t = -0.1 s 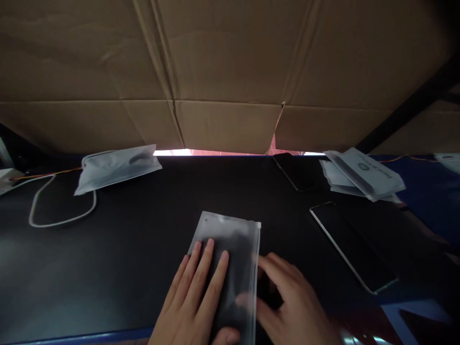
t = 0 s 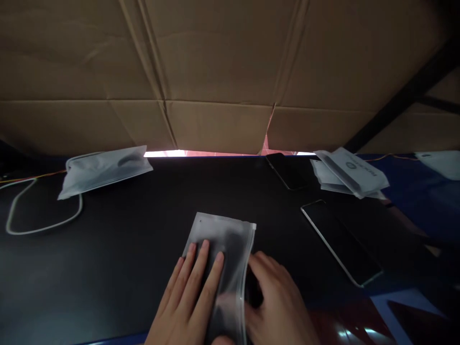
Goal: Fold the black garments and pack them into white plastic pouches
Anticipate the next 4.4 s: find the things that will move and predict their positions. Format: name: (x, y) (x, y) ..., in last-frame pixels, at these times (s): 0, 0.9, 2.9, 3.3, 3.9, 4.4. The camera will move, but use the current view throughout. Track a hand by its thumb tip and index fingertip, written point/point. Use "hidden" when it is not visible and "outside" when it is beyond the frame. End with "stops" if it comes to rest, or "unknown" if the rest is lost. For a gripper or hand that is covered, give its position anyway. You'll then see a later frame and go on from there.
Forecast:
frosted white zip pouch with barcode label: (221, 273) (93, 252) stops
black garment: (231, 278) (253, 254) (239, 275) (237, 268) (237, 248) (234, 250)
left hand: (234, 334)/(222, 257) (184, 271)/(202, 233) (177, 279)/(191, 260) (196, 294)/(196, 236) (228, 284)/(233, 228) (225, 225)/(232, 201)
right hand: (236, 287)/(233, 262) (257, 262)/(254, 224) (332, 287)/(320, 304) (288, 219)/(285, 225) (257, 240)/(250, 213) (252, 222)/(245, 200)

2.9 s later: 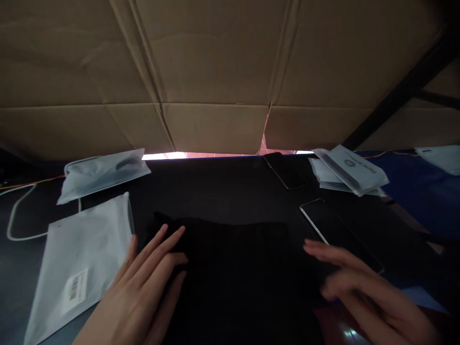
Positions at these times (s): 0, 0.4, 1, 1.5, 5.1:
black garment: (234, 278) (231, 270) (231, 250) (229, 252) (249, 234)
left hand: (173, 283)/(187, 263) (193, 297)/(192, 239) (224, 286)/(228, 230) (221, 227)/(228, 202) (251, 246)/(248, 257)
right hand: (328, 287)/(316, 304) (284, 219)/(281, 225) (254, 241)/(247, 214) (248, 223)/(242, 201) (267, 253)/(264, 226)

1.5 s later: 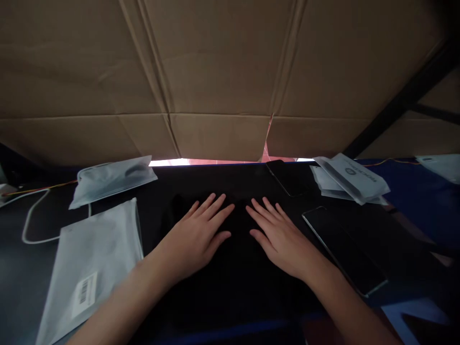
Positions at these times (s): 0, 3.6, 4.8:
black garment: (234, 259) (253, 241) (261, 252)
left hand: (225, 234)/(232, 209) (256, 253)/(252, 264) (277, 288)/(269, 238)
right hand: (252, 230)/(245, 208) (271, 261)/(267, 233) (295, 255)/(285, 236)

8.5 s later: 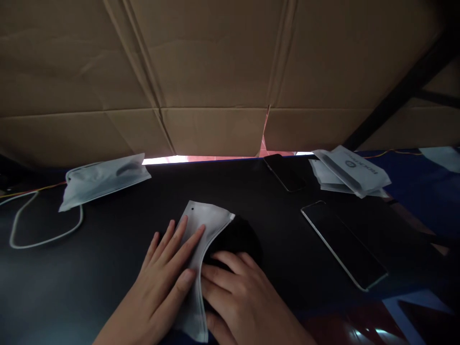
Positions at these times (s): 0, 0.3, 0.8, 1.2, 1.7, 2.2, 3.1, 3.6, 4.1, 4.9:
frosted white zip pouch with barcode label: (195, 259) (201, 260) (205, 263) (203, 264) (205, 269) (198, 274) (205, 288) (208, 288) (208, 289) (202, 289)
black garment: (231, 251) (240, 258) (226, 269) (220, 270) (210, 276) (197, 277) (201, 295) (204, 294) (201, 294) (198, 298)
left hand: (185, 268)/(198, 233) (204, 280)/(213, 237) (208, 280)/(215, 236) (216, 305)/(217, 243) (195, 335)/(214, 250) (205, 274)/(211, 231) (211, 247)/(225, 220) (229, 210)/(228, 226) (228, 208)/(228, 224) (215, 202)/(214, 217)
right hand: (198, 309)/(188, 287) (212, 285)/(196, 276) (235, 298)/(224, 273) (216, 284)/(200, 253) (199, 289)/(186, 276) (218, 299)/(220, 265) (250, 278)/(242, 283) (234, 293)/(232, 232) (233, 300)/(232, 286) (226, 295)/(238, 306)

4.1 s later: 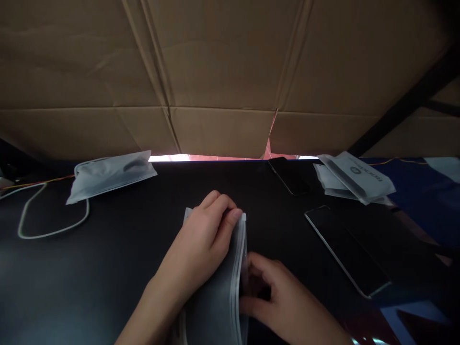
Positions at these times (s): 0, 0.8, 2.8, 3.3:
frosted white zip pouch with barcode label: (214, 287) (208, 288) (179, 250) (215, 254)
black garment: (212, 292) (208, 295) (178, 255) (220, 252)
left hand: (237, 208)/(236, 224) (223, 202)/(221, 217) (193, 261)/(184, 217) (219, 305)/(241, 270)
right hand: (238, 300)/(238, 286) (231, 295)/(244, 306) (263, 264)/(260, 234) (267, 266)/(260, 235)

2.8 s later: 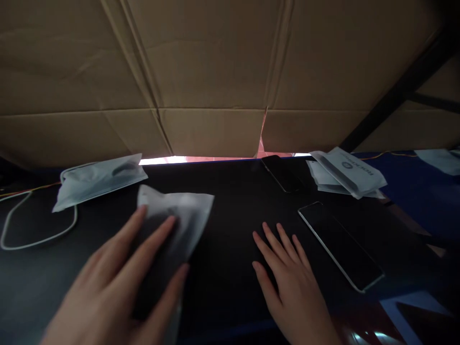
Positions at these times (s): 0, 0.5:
frosted white zip pouch with barcode label: (165, 254) (205, 257)
black garment: (164, 259) (210, 254)
left hand: (180, 264)/(171, 220) (209, 309)/(230, 271)

